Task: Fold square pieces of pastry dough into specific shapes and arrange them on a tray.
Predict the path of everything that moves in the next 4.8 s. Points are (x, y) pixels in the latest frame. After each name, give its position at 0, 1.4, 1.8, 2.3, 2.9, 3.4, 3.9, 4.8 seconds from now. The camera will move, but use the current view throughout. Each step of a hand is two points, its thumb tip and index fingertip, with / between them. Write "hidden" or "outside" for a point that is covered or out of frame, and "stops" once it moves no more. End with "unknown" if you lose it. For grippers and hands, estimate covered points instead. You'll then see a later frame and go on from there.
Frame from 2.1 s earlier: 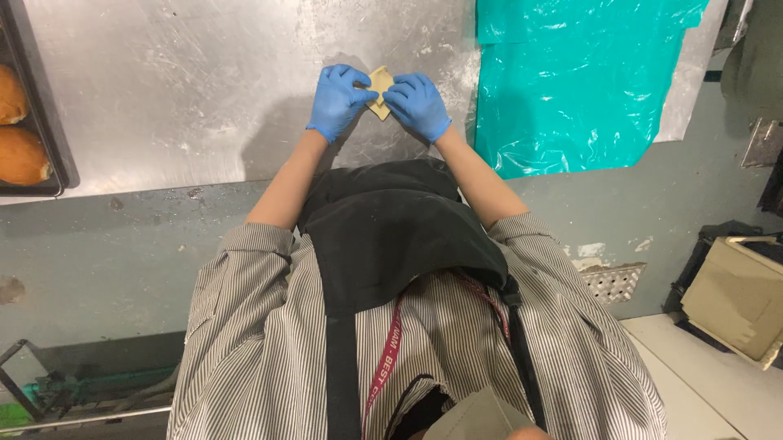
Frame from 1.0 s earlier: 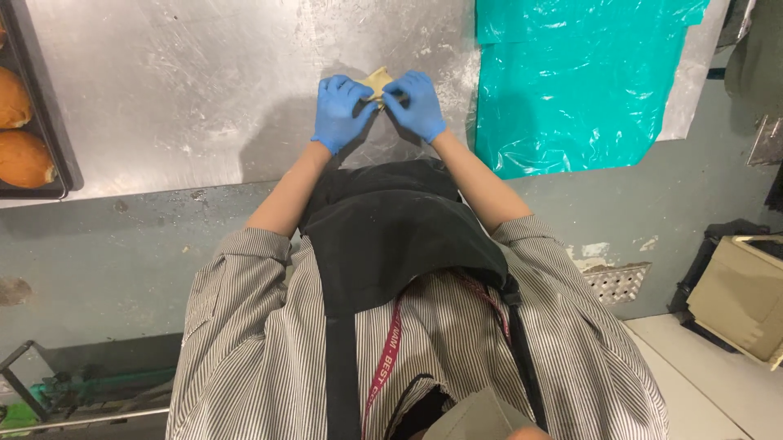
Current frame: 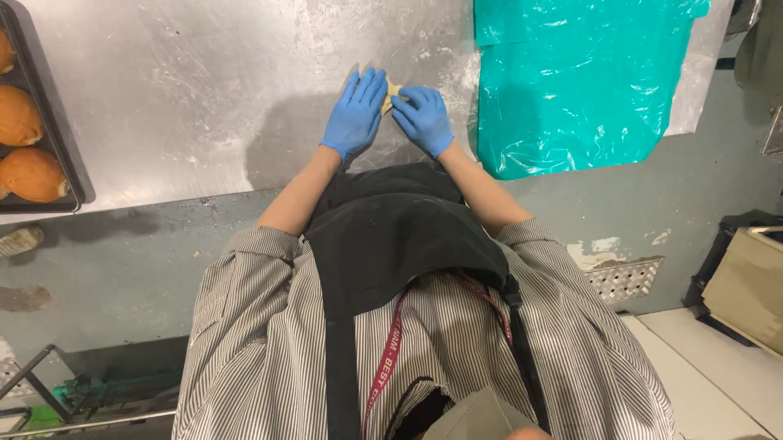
folded pastry dough piece: (388, 95) (387, 93) (437, 42) outside outside stops
stack of slit dough triangles: hidden hidden hidden hidden hidden outside outside (375, 20)
left hand: (381, 113)/(383, 82) (381, 88)/(372, 79) (417, 35)/(407, 8) (422, 38)/(408, 39) (422, 33)/(399, 13) (428, 47)/(407, 23) (430, 47)/(408, 21) (359, 46)/(351, 25)
right hand: (393, 114)/(394, 102) (386, 96)/(391, 80) (444, 50)/(444, 36) outside outside outside outside (386, 33)/outside

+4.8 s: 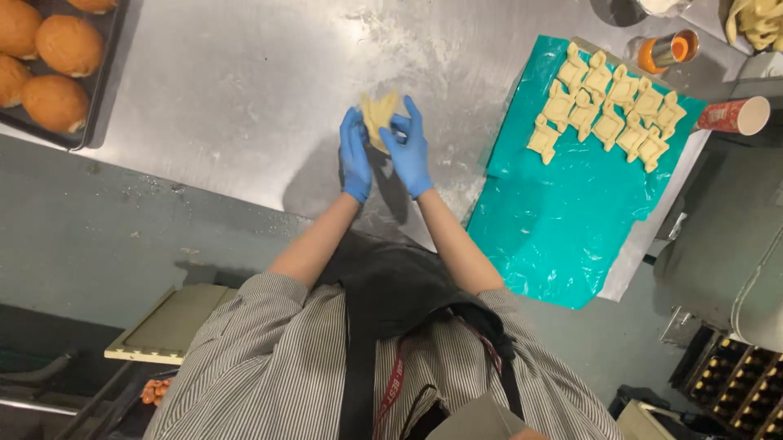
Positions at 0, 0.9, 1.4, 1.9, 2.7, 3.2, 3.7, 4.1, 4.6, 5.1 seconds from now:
folded pastry dough piece: hidden hidden hidden (407, 136) (416, 141) (415, 142) (405, 151) (401, 156) (397, 161) (398, 167)
stack of slit dough triangles: (379, 117) (359, 129) (361, 128) (304, 99) (320, 107) stops
left hand: (359, 129)/(360, 111) (369, 141)/(355, 112) (351, 132)/(344, 109) (333, 106)/(332, 93) (401, 150)/(403, 141) (404, 152)/(405, 144) (393, 147)/(396, 147) (392, 154)/(393, 149) (383, 149)/(381, 144) (390, 160)/(388, 151)
right hand: (385, 129)/(412, 98) (375, 132)/(374, 119) (388, 126)/(384, 118) (417, 142)/(417, 135) (415, 154)/(416, 147) (412, 154)/(415, 151) (416, 157)/(414, 156) (407, 161)/(417, 154) (413, 168)/(422, 158) (409, 173)/(413, 171)

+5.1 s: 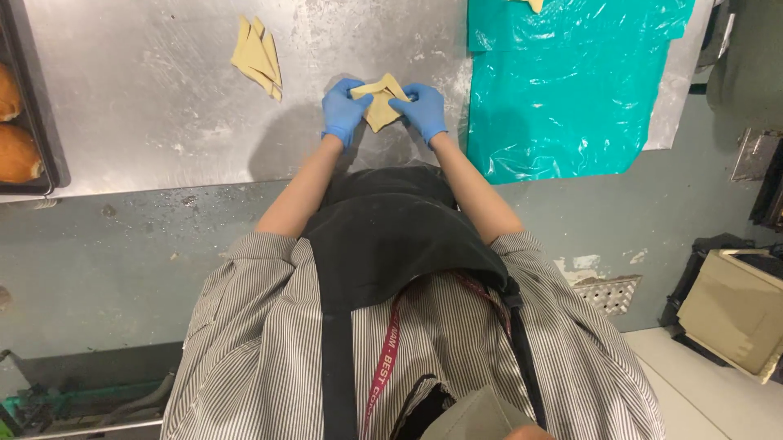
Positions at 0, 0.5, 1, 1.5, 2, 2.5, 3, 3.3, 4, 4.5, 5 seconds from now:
folded pastry dough piece: (380, 101) (383, 97) (381, 106) (380, 118) (379, 114) (379, 109) (375, 111) (379, 115) (381, 113) (386, 112) (388, 109)
left hand: (370, 97)/(364, 88) (372, 86)/(368, 82) (371, 91)/(370, 86) (366, 133)/(369, 124) (371, 138)/(371, 129) (376, 145)/(371, 141) (381, 143)/(379, 131) (374, 126)/(370, 115) (372, 98)/(369, 96) (375, 105)/(370, 101) (386, 127)/(380, 93)
right hand: (393, 102)/(397, 99) (386, 91)/(394, 81) (392, 89)/(396, 80) (391, 135)/(383, 123) (383, 139)/(378, 130) (381, 143)/(383, 132) (383, 108)/(391, 101) (384, 110)/(387, 103) (383, 97)/(385, 92) (397, 93)/(401, 86) (392, 116)/(402, 103)

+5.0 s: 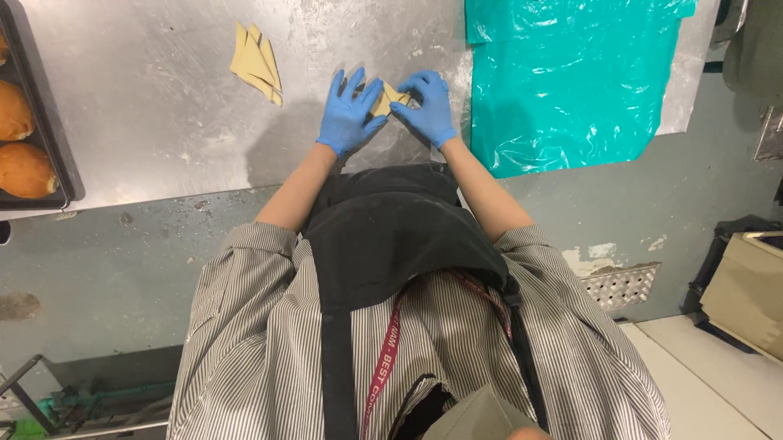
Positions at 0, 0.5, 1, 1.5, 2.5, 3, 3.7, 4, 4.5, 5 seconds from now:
folded pastry dough piece: (387, 100) (379, 102) (379, 102) (390, 103) outside outside outside stops
left hand: (386, 119)/(379, 84) (385, 125)/(372, 82) (378, 119)/(371, 84) (383, 96)/(378, 86) (381, 90)/(375, 81) (380, 93)/(373, 83) (232, 67)/(202, 65) (252, 67)/(223, 62) (257, 60)/(229, 51) (248, 64)/(231, 55)
right hand: (392, 108)/(402, 94) (389, 130)/(387, 99) (389, 133)/(385, 104) (384, 106)/(391, 95) outside outside (400, 74)/(403, 50) (401, 76)/(403, 51) stops

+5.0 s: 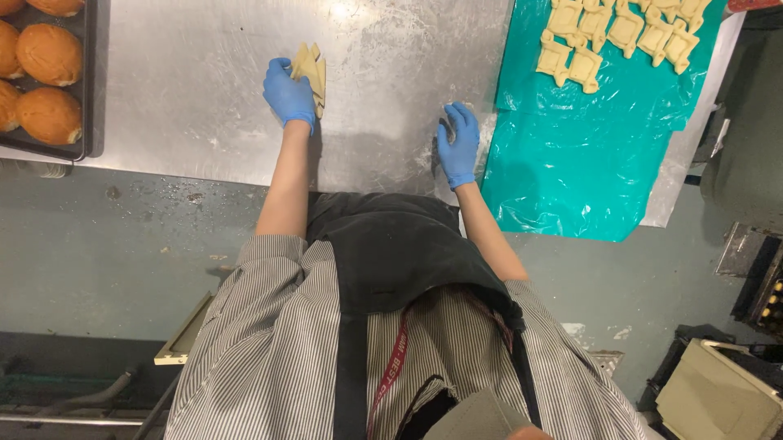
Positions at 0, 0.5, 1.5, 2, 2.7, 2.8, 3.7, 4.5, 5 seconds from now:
stack of slit dough triangles: (311, 75) (312, 67) (327, 73) stops
folded pastry dough piece: hidden hidden (422, 102) (417, 114) (413, 125) (414, 124) (417, 132) (414, 129) (415, 125)
left hand: (303, 79)/(290, 68) (309, 74)/(298, 63) (415, 117)/(414, 108) (414, 115)/(412, 112) (401, 115)/(395, 108) (402, 118)/(396, 111) (403, 129)/(408, 127) (407, 153)/(410, 144) (412, 141)/(409, 136)
right hand: (441, 124)/(447, 106) (440, 125)/(445, 107) (430, 114)/(424, 104) (423, 117)/(422, 111) (429, 124)/(438, 119) (429, 125)/(437, 118) (428, 138)/(425, 130) (428, 148)/(423, 137) (418, 141)/(421, 130)

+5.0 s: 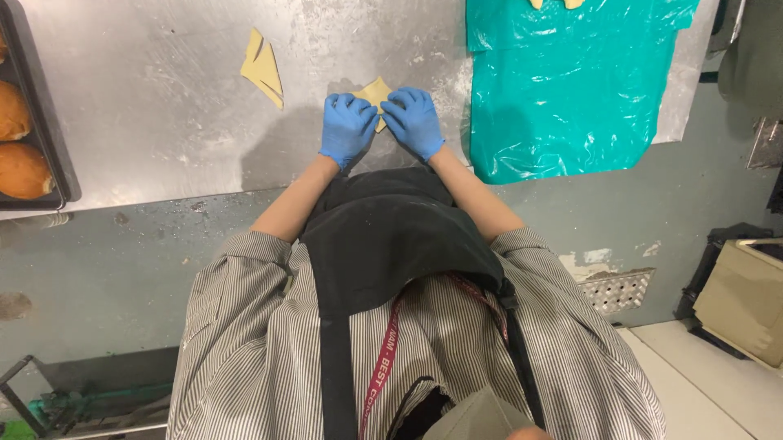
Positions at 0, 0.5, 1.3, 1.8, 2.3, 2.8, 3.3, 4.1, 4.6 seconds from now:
left hand: (377, 117)/(372, 113) (379, 128)/(376, 117) (374, 129)/(369, 121) (374, 106)/(372, 98) (372, 107)/(376, 89) (386, 115)/(377, 88) (373, 111)/(371, 95) (367, 87)/(364, 80) (383, 105)/(380, 98)
right hand: (384, 116)/(383, 104) (389, 124)/(383, 110) (381, 123)/(383, 118) (381, 83)/(384, 80) (387, 101)/(395, 93) (400, 100)/(403, 92) (396, 95)/(402, 93) (391, 103)/(398, 87) (389, 110)/(395, 96)

